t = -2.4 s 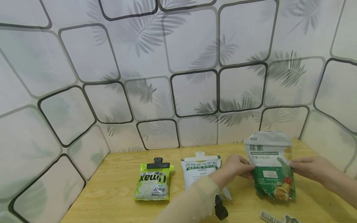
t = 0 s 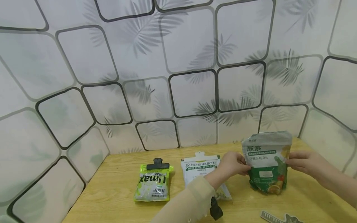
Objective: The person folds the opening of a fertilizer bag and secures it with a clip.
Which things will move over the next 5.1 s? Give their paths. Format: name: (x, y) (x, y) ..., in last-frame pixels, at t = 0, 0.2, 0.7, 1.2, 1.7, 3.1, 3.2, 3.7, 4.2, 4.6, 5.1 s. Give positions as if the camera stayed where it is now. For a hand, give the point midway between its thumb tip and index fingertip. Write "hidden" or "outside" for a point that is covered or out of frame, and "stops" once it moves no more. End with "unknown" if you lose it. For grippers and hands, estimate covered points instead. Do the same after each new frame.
left hand: (249, 169) (249, 169) (247, 167) (246, 162) (246, 157) (247, 148) stops

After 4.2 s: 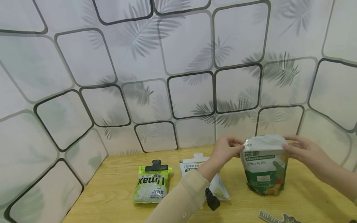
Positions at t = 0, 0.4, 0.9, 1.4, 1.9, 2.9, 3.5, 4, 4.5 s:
left hand: (244, 146) (244, 146) (245, 147) (247, 150) (247, 153) stops
right hand: (279, 142) (279, 143) (278, 147) (277, 149) (276, 151) (281, 149) (283, 151) (284, 151) (284, 154)

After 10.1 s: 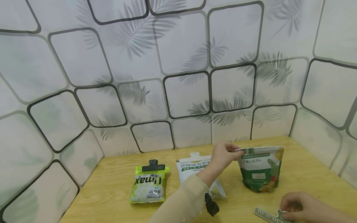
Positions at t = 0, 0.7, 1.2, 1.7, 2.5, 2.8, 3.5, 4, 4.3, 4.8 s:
long gray piano-key clip: (278, 218) (278, 217) (279, 215) (278, 208) (277, 197) (276, 191) (276, 178) (275, 174) (273, 171) (269, 164)

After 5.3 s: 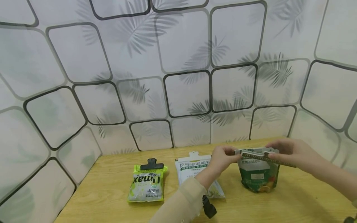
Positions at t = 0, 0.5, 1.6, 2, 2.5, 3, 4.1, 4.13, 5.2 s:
long gray piano-key clip: (266, 157) (264, 152) (263, 146) (262, 146) (260, 148) (257, 150) stops
right hand: (265, 151) (262, 146) (262, 143) (261, 142) (260, 143) (256, 145) (255, 145) (255, 145) (259, 145)

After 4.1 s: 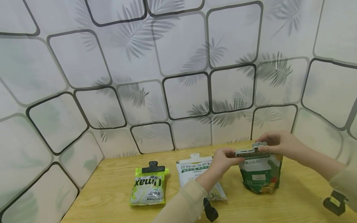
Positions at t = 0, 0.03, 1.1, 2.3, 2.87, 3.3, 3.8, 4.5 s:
right hand: (255, 146) (255, 145) (260, 145) (270, 150) (276, 153) (276, 159) stops

